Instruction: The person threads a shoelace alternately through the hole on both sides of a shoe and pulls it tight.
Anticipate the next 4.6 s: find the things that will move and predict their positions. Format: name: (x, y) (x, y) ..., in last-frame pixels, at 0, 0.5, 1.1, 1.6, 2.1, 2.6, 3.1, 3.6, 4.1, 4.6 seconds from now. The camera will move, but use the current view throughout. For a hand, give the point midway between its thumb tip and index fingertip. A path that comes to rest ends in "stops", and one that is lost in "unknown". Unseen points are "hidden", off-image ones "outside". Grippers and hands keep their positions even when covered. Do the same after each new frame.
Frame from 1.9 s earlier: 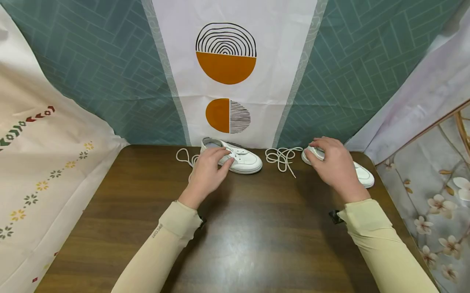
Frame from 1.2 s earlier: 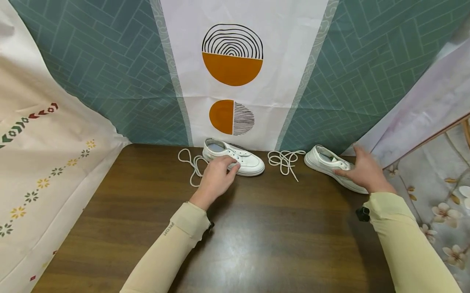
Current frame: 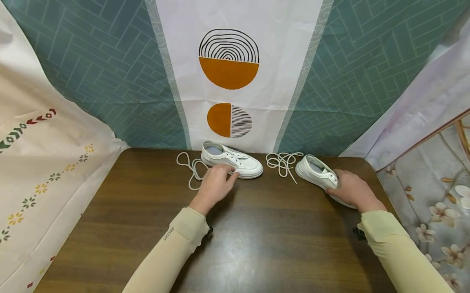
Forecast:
white sneaker: (326, 180) (316, 188) (325, 189) stops
white shoelace: (282, 162) (282, 162) (282, 162) (274, 159) (274, 165) (267, 180) (264, 184) (262, 183) (251, 190) (251, 194)
left hand: (235, 172) (234, 173) (232, 175) (232, 178) (233, 179) (239, 172) (248, 172) (238, 166) (226, 165) (234, 175)
right hand: (329, 181) (319, 189) (302, 169) (271, 163) (271, 176) (268, 185) (261, 181) (271, 184) (294, 211) (291, 205)

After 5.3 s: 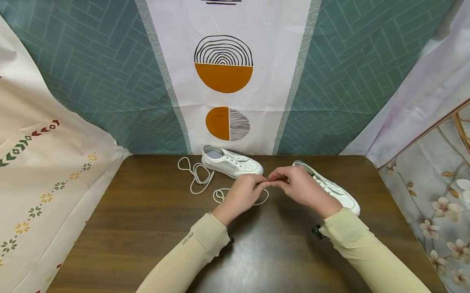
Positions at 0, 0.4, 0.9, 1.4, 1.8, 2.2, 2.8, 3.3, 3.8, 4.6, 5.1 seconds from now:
white sneaker: (325, 186) (325, 186) (320, 189) (305, 184) (290, 180) stops
white shoelace: (253, 198) (250, 197) (246, 196) (246, 196) (248, 196) (229, 196) (234, 196) stops
left hand: (268, 184) (256, 179) (240, 169) (242, 172) (252, 175) (272, 182) (289, 191) (291, 191) (294, 193) (300, 181) (300, 181)
right hand: (268, 183) (289, 186) (328, 186) (314, 189) (295, 186) (294, 191) (295, 191) (295, 191) (297, 188) (301, 183) (305, 179)

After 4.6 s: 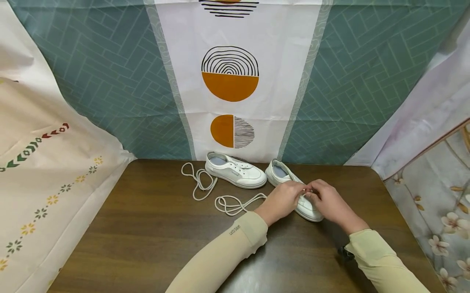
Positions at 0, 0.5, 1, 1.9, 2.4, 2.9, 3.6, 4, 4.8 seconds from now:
white shoelace: (238, 204) (237, 204) (248, 205) (260, 203) (260, 203) (260, 204) (274, 212) (274, 211) (286, 207)
left hand: (303, 191) (304, 191) (305, 172) (301, 193) (301, 196) (300, 190) (278, 183) stops
right hand: (304, 193) (308, 189) (309, 197) (310, 191) (309, 191) (310, 189) (313, 180) (314, 195) (362, 166)

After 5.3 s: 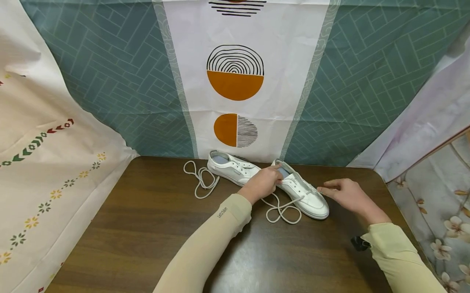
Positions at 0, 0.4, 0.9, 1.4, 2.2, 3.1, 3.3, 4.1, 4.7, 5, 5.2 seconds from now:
white shoelace: (284, 210) (286, 207) (294, 206) stops
left hand: (278, 183) (277, 183) (275, 183) (275, 182) (277, 183) (298, 176) (295, 179) (287, 172) (299, 173) stops
right hand: (320, 186) (333, 182) (367, 169) (363, 170) (343, 170) (314, 166) (319, 173) (312, 166) (304, 172) (305, 170) (308, 167)

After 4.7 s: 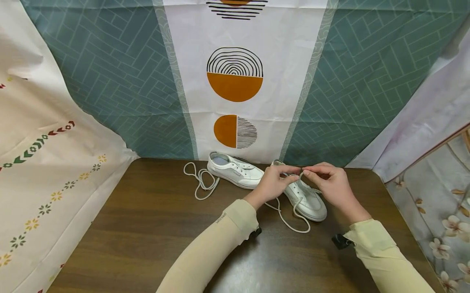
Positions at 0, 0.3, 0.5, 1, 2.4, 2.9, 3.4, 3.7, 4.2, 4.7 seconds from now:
left hand: (298, 174) (301, 176) (300, 173) (280, 155) (292, 198) (288, 179) (291, 187) (293, 192) (293, 198) (293, 198)
right hand: (303, 172) (304, 170) (307, 167) (301, 193) (297, 194) (300, 192) (305, 183) (300, 179) (302, 191) (301, 194)

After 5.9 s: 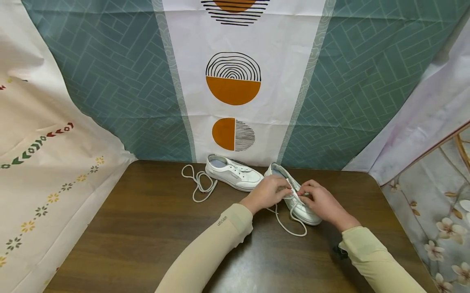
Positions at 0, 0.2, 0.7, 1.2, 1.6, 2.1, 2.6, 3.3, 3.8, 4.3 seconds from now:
left hand: (289, 192) (285, 183) (283, 186) (281, 186) stops
right hand: (297, 198) (297, 197) (301, 193) (314, 174) (306, 182) (312, 186) (324, 165) (308, 178) (315, 184) (322, 175)

